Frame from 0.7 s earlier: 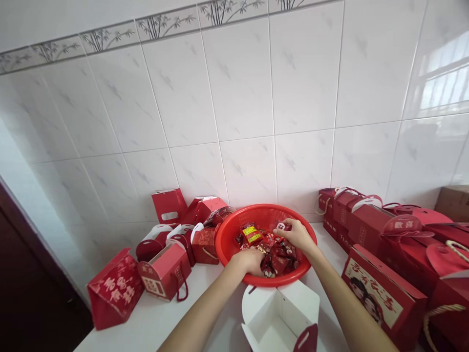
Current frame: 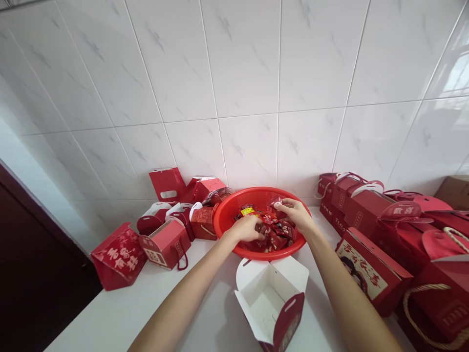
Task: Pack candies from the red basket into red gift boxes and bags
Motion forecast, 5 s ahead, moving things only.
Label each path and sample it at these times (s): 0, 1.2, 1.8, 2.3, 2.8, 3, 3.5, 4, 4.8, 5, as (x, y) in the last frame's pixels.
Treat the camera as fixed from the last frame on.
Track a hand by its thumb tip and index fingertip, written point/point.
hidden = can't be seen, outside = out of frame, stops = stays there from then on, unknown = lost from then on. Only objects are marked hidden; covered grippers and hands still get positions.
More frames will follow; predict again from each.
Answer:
dark red snack packet with white end: (278, 203) (281, 206) (287, 201) (287, 200) (286, 200) (285, 200) (296, 196) stops
left hand: (262, 239)/(261, 235) (252, 209)/(252, 200) (274, 240)/(277, 233) (258, 209)/(259, 205) (257, 234)/(263, 235) (254, 217)/(260, 217) (276, 218)/(275, 208) (272, 223)/(271, 223) (264, 211)/(255, 212) (259, 213)/(252, 211)
right hand: (272, 205)/(276, 206) (275, 208)/(281, 205) (281, 200)/(287, 199) (282, 201)/(287, 199) (280, 199)/(286, 199) (279, 200)/(285, 199) (289, 195)/(297, 198) stops

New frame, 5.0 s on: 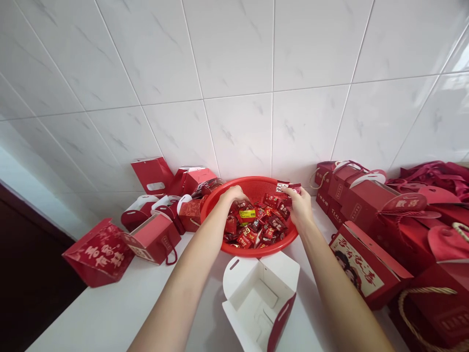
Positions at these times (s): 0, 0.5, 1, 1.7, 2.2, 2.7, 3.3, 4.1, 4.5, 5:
dark red snack packet with white end: (287, 188) (286, 189) (285, 189) (285, 189) (284, 189) (284, 189) (284, 188) (272, 193) (268, 200) (264, 205)
red candy with yellow label: (248, 214) (248, 214) (257, 221) hidden hidden hidden hidden hidden hidden hidden
left hand: (251, 205)/(244, 204) (246, 214)/(245, 212) (259, 220)/(264, 220) (256, 240)/(261, 239) (248, 240)/(262, 235) (246, 242)/(258, 238) (269, 243)/(279, 240) (250, 213)/(255, 198) (252, 210)/(253, 193) (257, 216)/(249, 204)
right hand: (280, 187)/(287, 189) (279, 187)/(286, 189) (279, 188)/(287, 190) (278, 189)/(285, 190) (278, 189)/(285, 190) (278, 188)/(284, 189) (278, 188)/(284, 189) (266, 195)/(271, 194) (262, 201)/(269, 202) (258, 208)/(263, 205)

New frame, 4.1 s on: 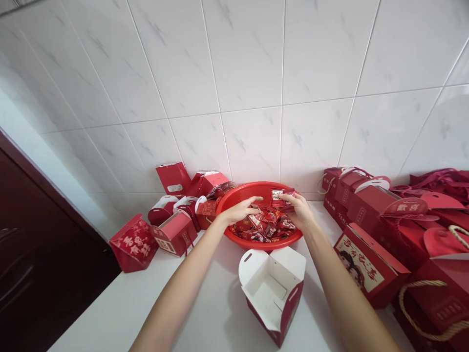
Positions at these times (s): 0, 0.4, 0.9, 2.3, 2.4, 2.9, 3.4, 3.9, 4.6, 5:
dark red snack packet with white end: (282, 195) (278, 201) (275, 205) (288, 198) stops
left hand: (262, 212)/(266, 200) (263, 210)/(264, 195) (268, 215)/(261, 205) (253, 208)/(254, 204) (257, 225)/(256, 224) (258, 249)/(259, 245) (266, 248)/(269, 252) (271, 251)/(272, 249) (264, 215)/(262, 211) (252, 250)/(249, 245)
right hand: (277, 196)/(281, 195) (273, 201)/(279, 202) (269, 207)/(273, 205) (282, 197)/(286, 196) stops

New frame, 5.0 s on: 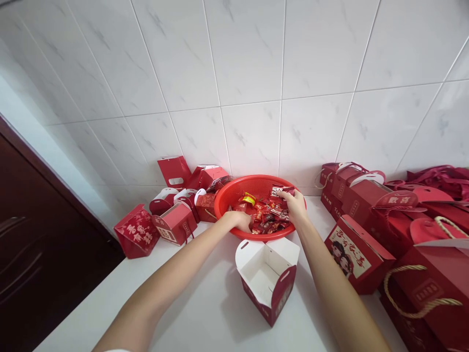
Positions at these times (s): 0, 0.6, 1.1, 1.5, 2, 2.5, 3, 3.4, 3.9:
left hand: (248, 239)/(246, 235) (268, 237)/(269, 240) (291, 228)/(281, 229) (283, 236)/(280, 227) (268, 218)/(270, 210) (258, 209)/(251, 210) (236, 224)/(239, 220) (273, 226)/(280, 223) (278, 228)/(286, 215)

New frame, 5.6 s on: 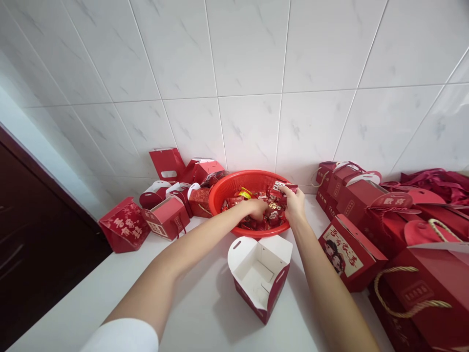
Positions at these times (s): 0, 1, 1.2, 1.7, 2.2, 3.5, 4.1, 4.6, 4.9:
dark red snack packet with white end: (284, 187) (277, 186) (279, 182) (292, 177) (311, 172) (315, 171) (319, 171) (307, 183) (288, 207)
red floral candy packet: hidden hidden hidden hidden hidden (281, 203) (283, 194) (256, 234) (250, 250)
left hand: (259, 224)/(268, 220) (259, 215)/(251, 216) (251, 221)/(256, 215) (261, 231)/(270, 221) (272, 202)/(271, 199) (284, 194)/(281, 191) (275, 191)/(276, 190) (261, 225)/(255, 224) (250, 238)/(253, 241)
right hand: (279, 185)/(285, 185) (271, 186)/(274, 184) (271, 183)/(276, 181) (282, 178)/(286, 171) (303, 171)/(305, 166) (309, 170)/(310, 165) (313, 170)/(313, 164) (300, 186)/(300, 173) (279, 212)/(278, 202)

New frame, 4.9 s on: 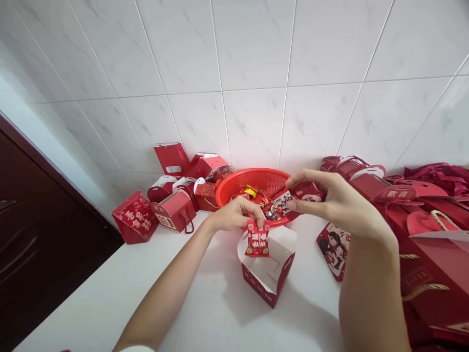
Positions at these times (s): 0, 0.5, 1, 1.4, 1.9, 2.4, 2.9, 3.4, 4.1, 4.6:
open red gift box with white interior: (267, 265) (267, 265) (267, 265) (267, 265) (267, 265) (267, 265) (267, 265) (267, 265) (262, 274) (266, 272)
dark red snack packet with white end: (295, 198) (280, 237) (272, 244) (261, 269) stops
red floral candy packet: (257, 240) (249, 237) (241, 230) (260, 213) (312, 174) (320, 171) (327, 171) (299, 193) (271, 237) (256, 279)
small orange-red candy: hidden hidden hidden hidden hidden hidden (273, 191) (252, 276) stops
left hand: (257, 228)/(260, 231) (240, 222)/(251, 227) (230, 214)/(241, 220) (251, 207)/(261, 205) (260, 205)/(267, 210) (268, 202)/(276, 202) (268, 193)/(273, 189) (252, 237)/(259, 235) (244, 248)/(258, 253) (240, 245)/(253, 248)
right hand: (287, 203)/(286, 194) (269, 239)/(260, 240) (258, 245)/(260, 243) (262, 219)/(255, 206) (309, 173)/(307, 169) (318, 171)/(315, 165) (323, 174)/(322, 171) (299, 200)/(297, 195) (271, 241)/(267, 235) (274, 238)/(267, 228)

